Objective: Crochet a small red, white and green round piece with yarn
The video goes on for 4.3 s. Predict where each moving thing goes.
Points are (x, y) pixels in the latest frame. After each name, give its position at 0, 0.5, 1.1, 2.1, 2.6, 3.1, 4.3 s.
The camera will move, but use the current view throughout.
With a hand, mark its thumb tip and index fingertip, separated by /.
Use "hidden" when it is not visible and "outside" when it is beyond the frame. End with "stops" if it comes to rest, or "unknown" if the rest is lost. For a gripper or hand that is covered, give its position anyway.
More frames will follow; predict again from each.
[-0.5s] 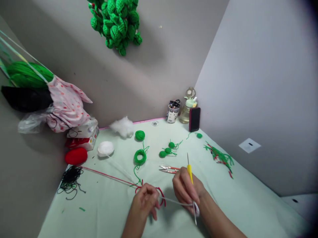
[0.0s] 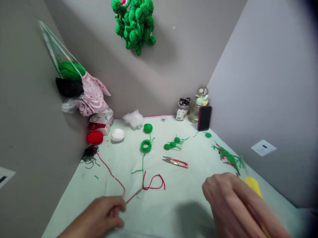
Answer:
yellow-handled crochet hook: hidden hidden (199, 182) (164, 170) (161, 168) (159, 170) (163, 162)
small red and white crocheted round piece: hidden hidden (196, 214) (161, 190) (158, 187) (156, 186) (158, 179)
loose coil of green yarn: (146, 146) (146, 146) (132, 145) (133, 147) (133, 146) (134, 145) (138, 153)
long strand of red yarn: (128, 200) (128, 189) (116, 156) (114, 165) (113, 163) stops
left hand: (118, 224)/(125, 218) (129, 182)/(130, 187) (117, 142)/(111, 140) (110, 146)/(110, 141) (100, 138)/(96, 132) (144, 169)/(148, 162) (151, 164)/(158, 163)

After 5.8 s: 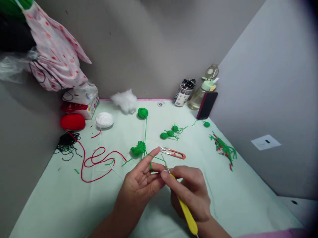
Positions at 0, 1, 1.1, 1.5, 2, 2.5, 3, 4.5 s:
yellow-handled crochet hook: (185, 210) (193, 161) (191, 158) (198, 173) (191, 164) (193, 167) (187, 201) (188, 156)
small red and white crocheted round piece: hidden (158, 174) (158, 175) (153, 168) (152, 166) (154, 168) (157, 169) (163, 173)
left hand: (165, 173)/(159, 148) (159, 167)/(156, 149) (159, 168)/(157, 149) (156, 163)/(153, 149) (154, 159)/(151, 159) (155, 162)/(152, 161) (158, 163)/(154, 159) (161, 168)/(160, 154)
right hand: (168, 177)/(161, 173) (178, 161)/(170, 166) (178, 159)/(171, 166) (175, 164)/(167, 163) (172, 162)/(167, 164) (172, 163)/(167, 164) (165, 175)/(156, 170) (176, 157)/(169, 161)

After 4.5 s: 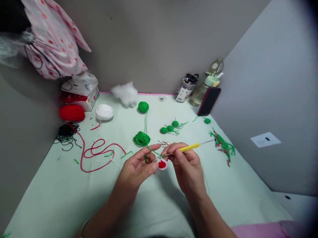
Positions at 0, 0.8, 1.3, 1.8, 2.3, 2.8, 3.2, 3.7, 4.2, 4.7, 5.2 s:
yellow-handled crochet hook: (188, 148) (199, 156) (199, 167) (194, 183) (187, 179) (183, 170) (181, 173) (181, 191) (183, 192) (174, 201) (195, 165)
small red and white crocheted round piece: (162, 164) (159, 163) (156, 162) (154, 159) (159, 167) (160, 164) (157, 165) (156, 167) (155, 169) (159, 167) (152, 168)
left hand: (160, 160)/(160, 146) (161, 160)/(156, 144) (159, 160)/(156, 146) (157, 156)/(151, 142) (158, 153)/(159, 145) (147, 157)/(147, 148) (148, 151)/(148, 144) (159, 162)/(154, 139) (155, 161)/(152, 139) (159, 164)/(151, 138) (154, 161)/(150, 141)
right hand: (176, 149)/(169, 152) (182, 157)/(173, 160) (175, 163)/(166, 166) (167, 168)/(159, 166) (165, 164)/(158, 161) (162, 160)/(157, 159) (162, 161)/(157, 160) (164, 166)/(159, 162) (162, 168)/(156, 165) (162, 174)/(154, 171) (176, 163)/(169, 163)

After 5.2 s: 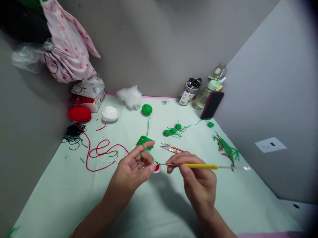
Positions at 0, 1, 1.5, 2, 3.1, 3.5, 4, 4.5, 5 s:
yellow-handled crochet hook: (199, 166) (194, 170) (185, 163) (190, 160) (190, 165) (188, 165) (187, 162) (189, 154) (193, 184)
left hand: (158, 162)/(154, 143) (159, 160)/(160, 146) (165, 167)/(165, 150) (161, 161)/(161, 154) (160, 160)/(157, 160) (163, 162)/(162, 153) (161, 163)/(158, 146) (157, 160)/(157, 149) (158, 161)/(154, 144)
right hand: (180, 164)/(173, 164) (173, 163)/(166, 161) (169, 164)/(164, 163) (173, 158)/(169, 158) (171, 162)/(165, 163) (169, 158)/(164, 158) (171, 158)/(165, 158) (177, 156)/(170, 159) (171, 172)/(161, 169)

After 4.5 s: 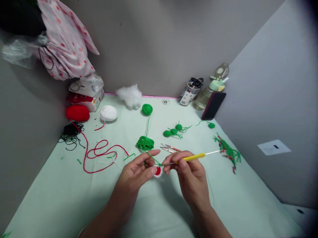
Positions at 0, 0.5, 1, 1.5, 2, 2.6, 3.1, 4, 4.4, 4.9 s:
yellow-handled crochet hook: (192, 157) (196, 190) (198, 182) (177, 198) (187, 168) (193, 161) (197, 206) (171, 200) (184, 168) (188, 156)
small red and white crocheted round piece: (158, 171) (156, 167) (153, 172) (156, 171) (159, 176) (157, 177) (157, 170) (153, 173) (159, 176) (156, 179)
loose coil of green yarn: (145, 143) (145, 143) (152, 148) (153, 151) stops
left hand: (158, 163)/(158, 151) (159, 164)/(154, 145) (157, 165)/(158, 151) (161, 165)/(158, 149) (164, 169)/(160, 150) (159, 169)/(160, 153) (161, 167)/(157, 149) (160, 165)/(159, 150) (162, 168)/(161, 153) (162, 174)/(164, 152)
right hand: (179, 159)/(172, 162) (172, 177)/(162, 174) (174, 173)/(165, 171) (163, 176)/(156, 168) (168, 166)/(162, 166) (181, 163)/(172, 167) (169, 183)/(159, 178) (162, 173)/(154, 168) (168, 164)/(162, 165) (177, 157)/(170, 160)

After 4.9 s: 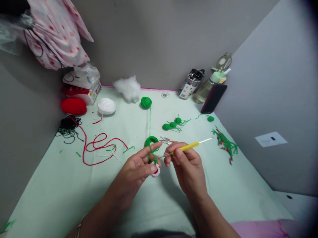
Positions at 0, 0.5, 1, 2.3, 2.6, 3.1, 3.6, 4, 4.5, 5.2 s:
yellow-handled crochet hook: (187, 147) (183, 157) (183, 147) (197, 167) (192, 151) (187, 147) (196, 152) (196, 164) (196, 164) (178, 192)
small red and white crocheted round piece: (156, 169) (159, 166) (157, 166) (159, 163) (161, 165) (162, 166) (159, 166) (156, 162) (156, 160) (157, 164)
left hand: (162, 164)/(163, 144) (165, 164)/(161, 143) (159, 160)/(160, 146) (164, 164)/(157, 143) (167, 165)/(161, 143) (163, 161)/(160, 145) (162, 160)/(158, 145) (161, 161)/(156, 145) (159, 159)/(154, 144) (161, 160)/(158, 145)
right hand: (176, 148)/(170, 152) (167, 156)/(160, 156) (176, 147)/(169, 153) (175, 162)/(166, 164) (180, 152)/(172, 155) (179, 148)/(172, 154) (182, 155)/(174, 158) (177, 162)/(167, 164) (176, 162)/(166, 163) (164, 169)/(154, 165)

